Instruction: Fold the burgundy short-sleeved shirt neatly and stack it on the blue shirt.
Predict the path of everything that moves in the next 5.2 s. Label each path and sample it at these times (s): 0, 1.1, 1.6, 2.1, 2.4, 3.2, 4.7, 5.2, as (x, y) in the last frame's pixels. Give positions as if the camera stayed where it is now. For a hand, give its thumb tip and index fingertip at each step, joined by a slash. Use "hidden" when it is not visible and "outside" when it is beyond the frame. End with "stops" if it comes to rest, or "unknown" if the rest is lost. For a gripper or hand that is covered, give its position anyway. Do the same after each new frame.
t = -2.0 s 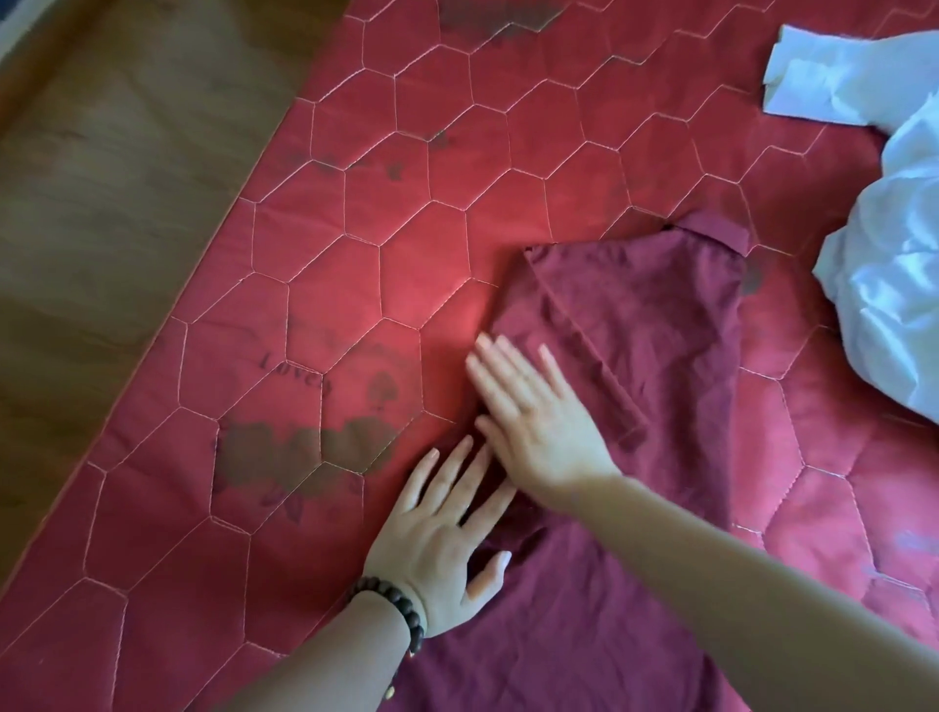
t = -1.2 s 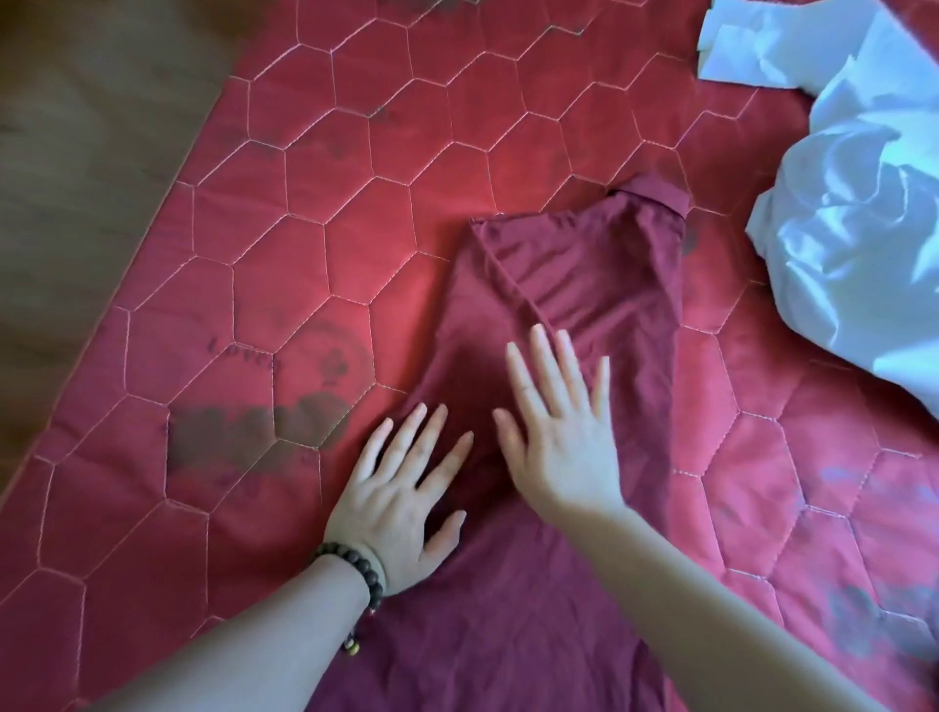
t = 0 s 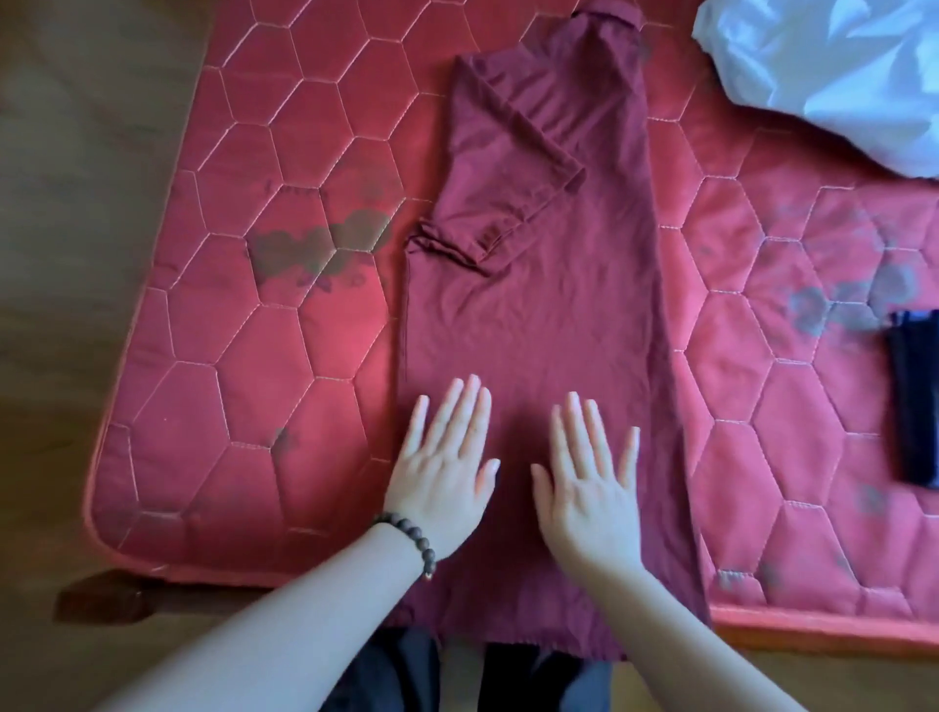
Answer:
burgundy short-sleeved shirt: (536, 330) hidden (537, 348) (536, 339) (536, 343) (538, 321) (537, 230) (532, 235)

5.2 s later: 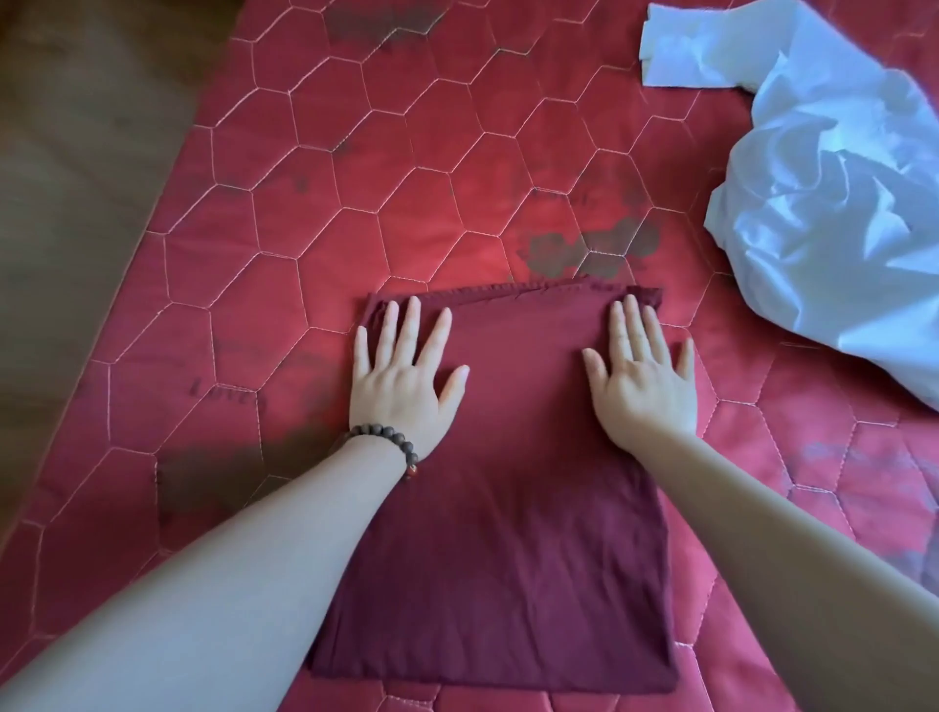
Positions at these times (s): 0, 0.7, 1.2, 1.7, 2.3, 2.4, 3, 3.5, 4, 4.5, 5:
burgundy short-sleeved shirt: (506, 492) (506, 492) (506, 492) (498, 498) (490, 447) (494, 443) (629, 586) (601, 608) (832, 254) (595, 399) (506, 454)
left hand: (461, 368)/(441, 312) (406, 470)/(385, 410) (462, 604)/(459, 529) (436, 637)/(406, 551) (611, 501)/(678, 472) (616, 507)/(662, 473) (654, 507)/(646, 426) (577, 471)/(532, 431) (594, 228)/(594, 182) (429, 439)/(452, 435) (294, 486)/(364, 419)
right hand: (591, 351)/(620, 307) (614, 492)/(648, 439) (506, 600)/(527, 530) (601, 607)/(620, 538) (624, 524)/(680, 502) (622, 521)/(660, 508) (703, 488)/(743, 474) (695, 502)/(756, 505) outside (659, 549)/(648, 523) (442, 644)/(477, 617)

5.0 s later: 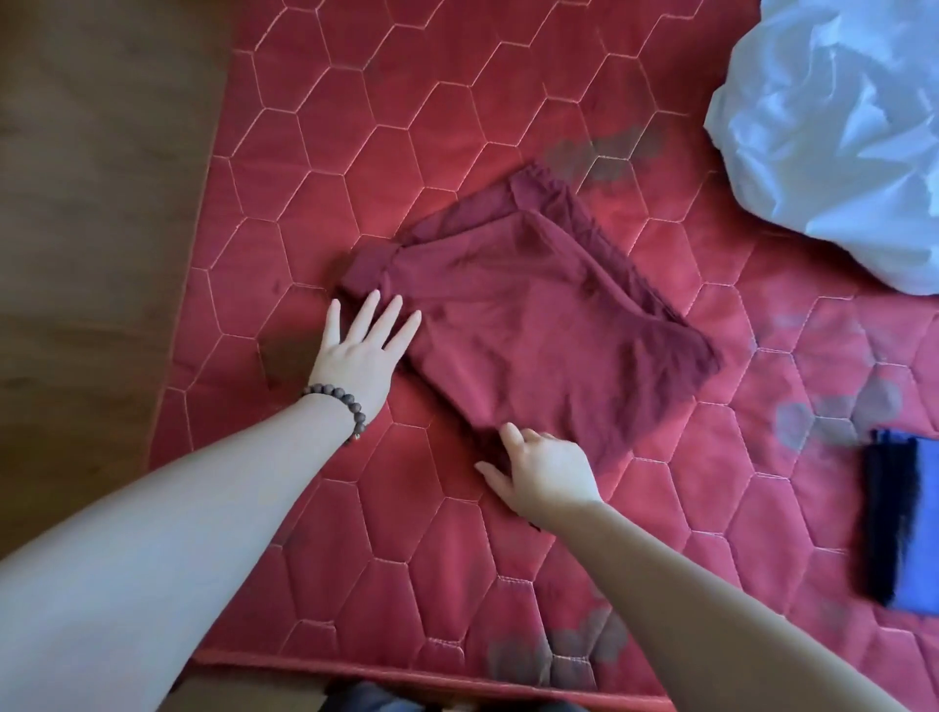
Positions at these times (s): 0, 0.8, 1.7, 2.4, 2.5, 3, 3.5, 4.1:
burgundy short-sleeved shirt: (528, 323) (527, 347) (552, 336) (552, 336) (552, 336) (555, 341) (548, 327) (549, 331)
left hand: (366, 355)/(415, 305) (460, 328)/(442, 275) (513, 295)/(503, 243) (502, 405)/(512, 354) (495, 405)/(509, 360) (419, 362)/(487, 345) (460, 315)/(456, 336) (425, 318)/(413, 311)
right hand: (484, 459)/(508, 445) (583, 285)/(588, 250) (571, 271)/(580, 230) (560, 402)/(572, 352) (582, 416)/(592, 366) (690, 405)/(613, 371) (630, 338)/(630, 352) (660, 328)/(685, 329)

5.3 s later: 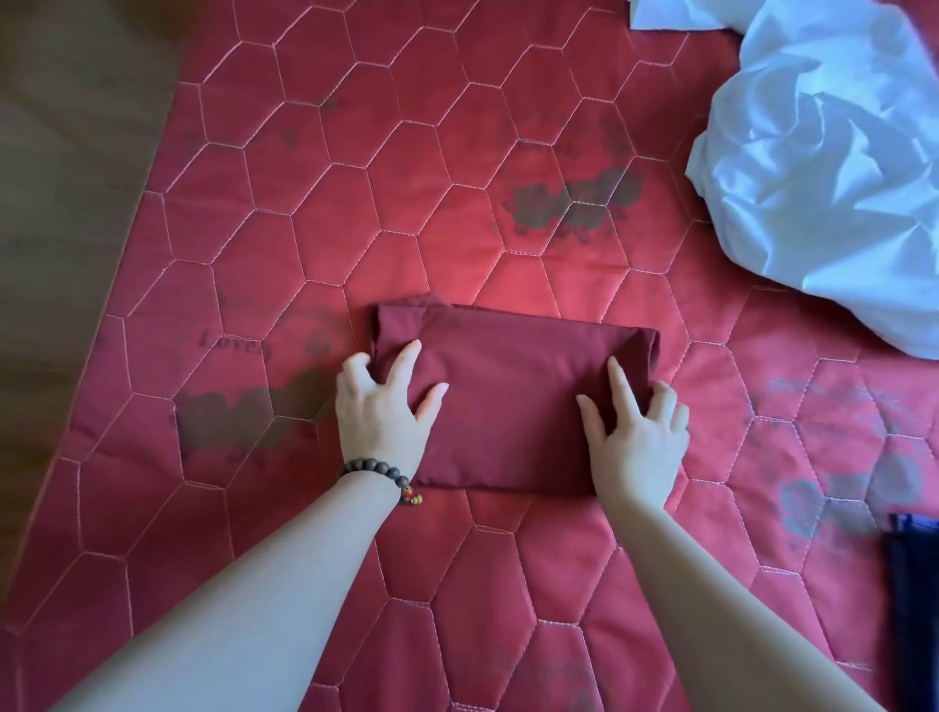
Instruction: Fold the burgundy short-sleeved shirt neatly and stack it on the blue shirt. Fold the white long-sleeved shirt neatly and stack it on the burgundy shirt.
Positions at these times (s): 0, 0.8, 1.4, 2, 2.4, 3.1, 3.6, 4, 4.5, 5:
burgundy short-sleeved shirt: (514, 399) (556, 587) outside outside outside outside outside outside outside hidden
white long-sleeved shirt: (822, 169) (822, 169) (822, 169) (822, 169) (822, 169) (822, 169) (822, 169) (830, 176) outside hidden
left hand: (438, 386)/(413, 348) (458, 576)/(420, 474) outside outside outside outside (904, 498)/(890, 446) (862, 441)/(861, 396) outside unknown
right hand: (587, 398)/(615, 363) (696, 582)/(717, 521) outside outside outside outside outside outside outside unknown

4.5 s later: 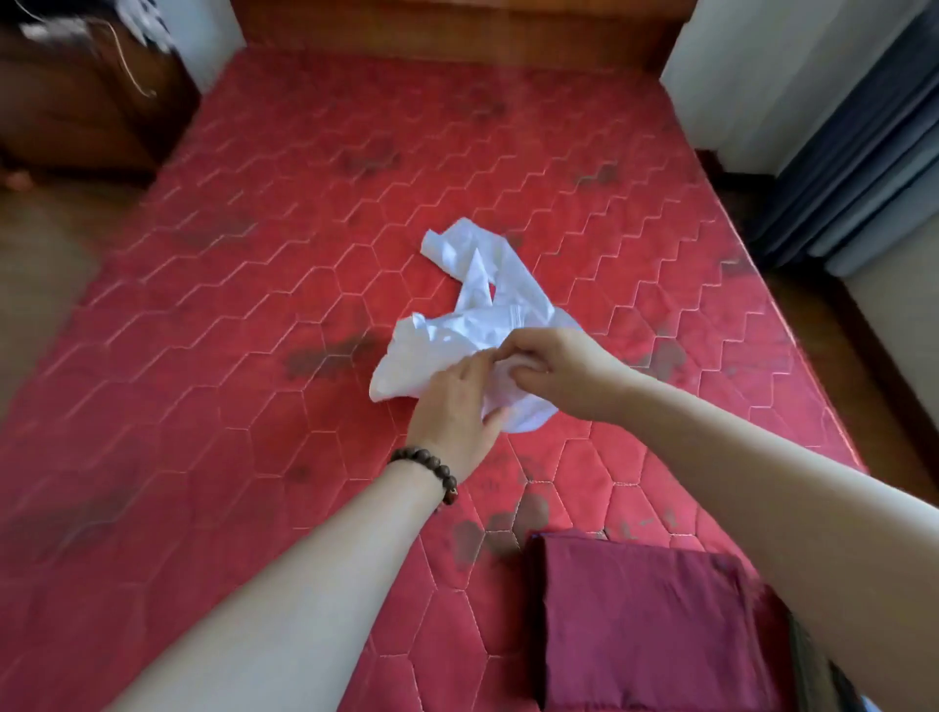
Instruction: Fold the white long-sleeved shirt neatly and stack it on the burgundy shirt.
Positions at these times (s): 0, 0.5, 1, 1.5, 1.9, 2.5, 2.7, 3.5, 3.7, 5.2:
white long-sleeved shirt: (477, 323) (388, 310) outside hidden hidden hidden hidden hidden hidden hidden

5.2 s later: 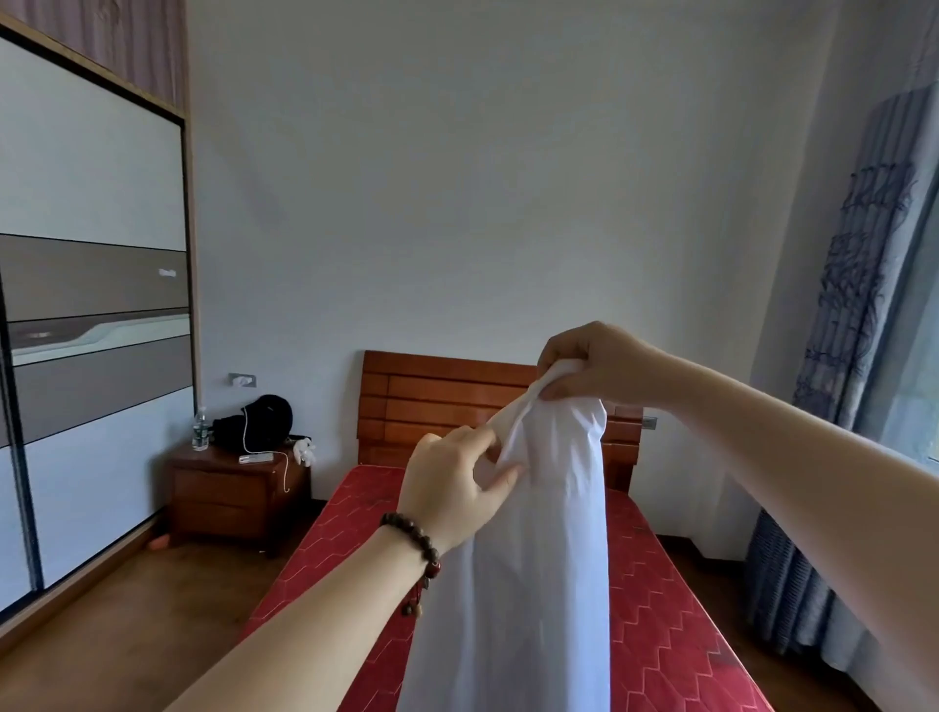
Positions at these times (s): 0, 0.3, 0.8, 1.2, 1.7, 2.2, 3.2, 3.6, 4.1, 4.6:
white long-sleeved shirt: (528, 573) (541, 562) (524, 539) (468, 541) (473, 563) (531, 557) (462, 551) (475, 552) (485, 583) (427, 690)
left hand: (524, 461)/(498, 460) (540, 501)/(518, 482) (492, 423)/(473, 443) (461, 409)/(443, 432) (448, 461)/(410, 484) (482, 477)/(460, 513) (401, 486)/(354, 515) (410, 547)/(360, 568) (446, 630)/(398, 646) (270, 591)/(246, 608)
right hand: (541, 394)/(537, 384) (560, 374)/(559, 368) (620, 391)/(615, 388) (563, 433)/(562, 435) (531, 382)/(511, 374) (539, 345)/(524, 347) (547, 326)/(532, 327) (540, 328)/(523, 330) (573, 358)/(558, 364) (626, 448)/(603, 457)

